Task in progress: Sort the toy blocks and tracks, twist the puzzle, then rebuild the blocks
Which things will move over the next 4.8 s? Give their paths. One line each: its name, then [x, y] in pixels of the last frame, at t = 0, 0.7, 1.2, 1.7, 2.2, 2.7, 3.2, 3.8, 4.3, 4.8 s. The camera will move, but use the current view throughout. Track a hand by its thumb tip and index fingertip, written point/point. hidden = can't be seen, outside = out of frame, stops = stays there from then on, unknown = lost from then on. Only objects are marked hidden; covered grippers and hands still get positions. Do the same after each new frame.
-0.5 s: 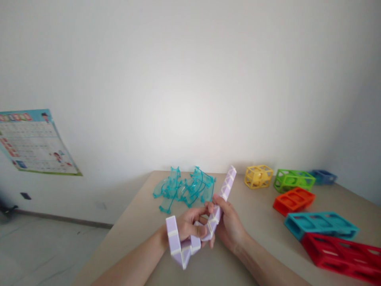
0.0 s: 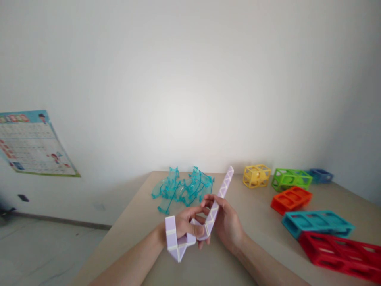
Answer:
purple and white snake puzzle: [208, 225] [207, 222] [208, 216] [208, 203] [211, 200] [215, 196] [229, 205] [230, 213] [233, 201] [233, 201]
left hand: [204, 232]/[211, 218] [205, 226]/[208, 213] [206, 218]/[205, 218] [200, 205]/[201, 208] [196, 199]/[206, 212] [194, 195]/[204, 206] [190, 193]/[197, 198] [192, 194]/[196, 191] [204, 207]/[199, 200] [203, 207]/[200, 199]
right hand: [216, 196]/[207, 198] [208, 199]/[203, 199] [211, 196]/[205, 197] [217, 194]/[212, 190] [213, 197]/[210, 196] [209, 198]/[210, 197] [204, 203]/[215, 199] [203, 205]/[202, 197] [206, 200]/[207, 198] [206, 198]/[207, 199]

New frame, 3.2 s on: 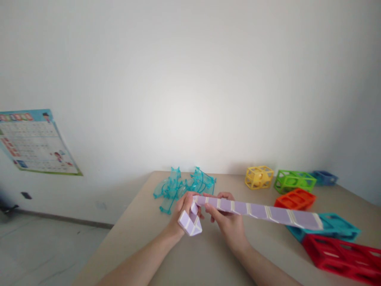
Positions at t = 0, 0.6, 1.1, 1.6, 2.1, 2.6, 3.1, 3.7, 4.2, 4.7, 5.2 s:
purple and white snake puzzle: [232, 207] [233, 214] [236, 203] [236, 203] [226, 197] [233, 200] [235, 200] [231, 198] [232, 199] [230, 196] [238, 202]
left hand: [192, 193]/[200, 198] [195, 194]/[199, 192] [207, 208]/[201, 201] [206, 207]/[202, 200] [208, 216]/[206, 198] [205, 208]/[201, 205] [205, 210]/[198, 207] [206, 208]/[203, 203] [206, 210]/[204, 213] [205, 215]/[204, 207] [203, 209]/[205, 207]
right hand: [207, 204]/[218, 200] [206, 206]/[205, 198] [209, 201]/[210, 199] [209, 199]/[210, 199] [216, 195]/[215, 208] [212, 198]/[214, 205] [211, 197]/[217, 212] [216, 194]/[221, 215] [216, 195]/[222, 214] [213, 195]/[217, 211] [211, 201]/[209, 221]

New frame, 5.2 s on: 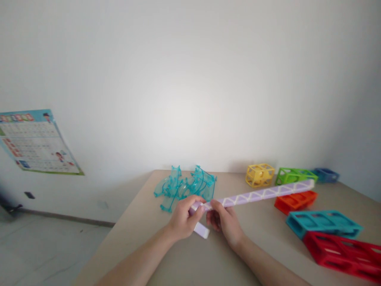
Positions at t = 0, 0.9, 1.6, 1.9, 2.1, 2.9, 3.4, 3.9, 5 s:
purple and white snake puzzle: [238, 200] [244, 204] [233, 200] [233, 198] [236, 195] [236, 197] [243, 198] [251, 217] [248, 210]
left hand: [203, 207]/[206, 206] [201, 207]/[205, 202] [207, 215]/[207, 202] [206, 208]/[202, 204] [195, 194]/[197, 202] [198, 196]/[207, 206] [197, 195]/[202, 198] [195, 194]/[203, 206] [191, 195]/[201, 211]
right hand: [212, 199]/[210, 219] [216, 201]/[214, 220] [217, 196]/[211, 216] [216, 195]/[212, 214] [213, 195]/[214, 213] [222, 190]/[216, 210] [223, 190]/[216, 199] [213, 199]/[206, 195] [219, 204]/[212, 200]

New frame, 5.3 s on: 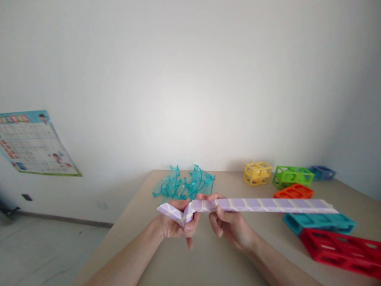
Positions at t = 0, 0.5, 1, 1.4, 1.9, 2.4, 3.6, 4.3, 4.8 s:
purple and white snake puzzle: [239, 205] [227, 199] [228, 199] [236, 197] [250, 205] [255, 207] [258, 216] [249, 197] [247, 198]
left hand: [190, 199]/[197, 219] [192, 205]/[197, 230] [194, 205]/[198, 230] [192, 198]/[202, 223] [185, 189]/[198, 199] [195, 194]/[195, 201] [198, 197]/[207, 207] [205, 215]/[204, 212] [200, 219]/[204, 210]
right hand: [217, 207]/[211, 202] [216, 205]/[208, 201] [216, 204]/[207, 203] [221, 198]/[215, 199] [222, 192]/[220, 200] [218, 195]/[216, 201] [212, 201]/[206, 201] [214, 203]/[210, 208] [218, 199]/[214, 204]

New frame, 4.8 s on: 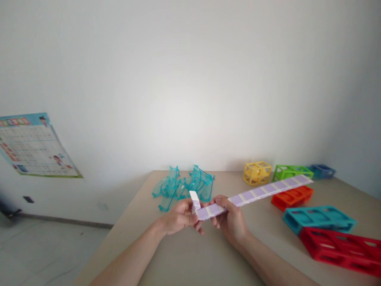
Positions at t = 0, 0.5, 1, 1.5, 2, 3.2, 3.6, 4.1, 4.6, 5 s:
purple and white snake puzzle: [245, 198] [256, 202] [262, 206] [264, 210] [263, 213] [260, 207] [257, 205] stops
left hand: [199, 219]/[204, 210] [202, 214]/[198, 202] [199, 208]/[202, 199] [195, 195]/[192, 201] [194, 192]/[188, 203] [186, 191]/[189, 188] [184, 190]/[179, 185] [192, 199]/[184, 188] [194, 199]/[182, 189] [194, 200]/[182, 190]
right hand: [217, 199]/[213, 204] [218, 196]/[214, 200] [220, 195]/[213, 199] [214, 198]/[210, 201] [213, 199]/[208, 202] [218, 196]/[215, 198] [223, 192]/[219, 193] [226, 193]/[223, 194] stops

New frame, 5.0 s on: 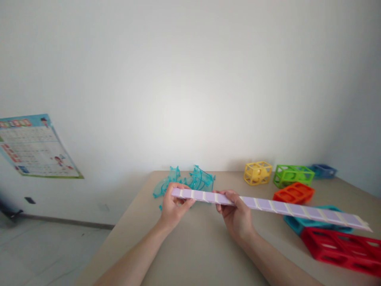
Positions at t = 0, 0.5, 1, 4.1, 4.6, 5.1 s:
purple and white snake puzzle: [257, 204] [256, 203] [255, 203] [207, 168] stops
red magnetic tile block: [342, 249] [342, 249] [342, 249] [342, 249] [344, 227] [326, 221]
teal magnetic tile block: [316, 223] [316, 223] [316, 223] [316, 223] [312, 212] [300, 203]
orange magnetic tile block: [293, 194] [293, 194] [293, 194] [293, 194] [293, 193] [287, 189]
left hand: [195, 200]/[183, 190] [195, 201]/[182, 191] [194, 199]/[182, 191] [190, 199]/[191, 198] [191, 199]/[191, 199] [193, 200]/[193, 202]
right hand: [227, 193]/[223, 194] [227, 192]/[222, 194] [226, 192]/[222, 194] [232, 265]/[218, 240] [295, 223]/[285, 196] [279, 208]/[275, 193]

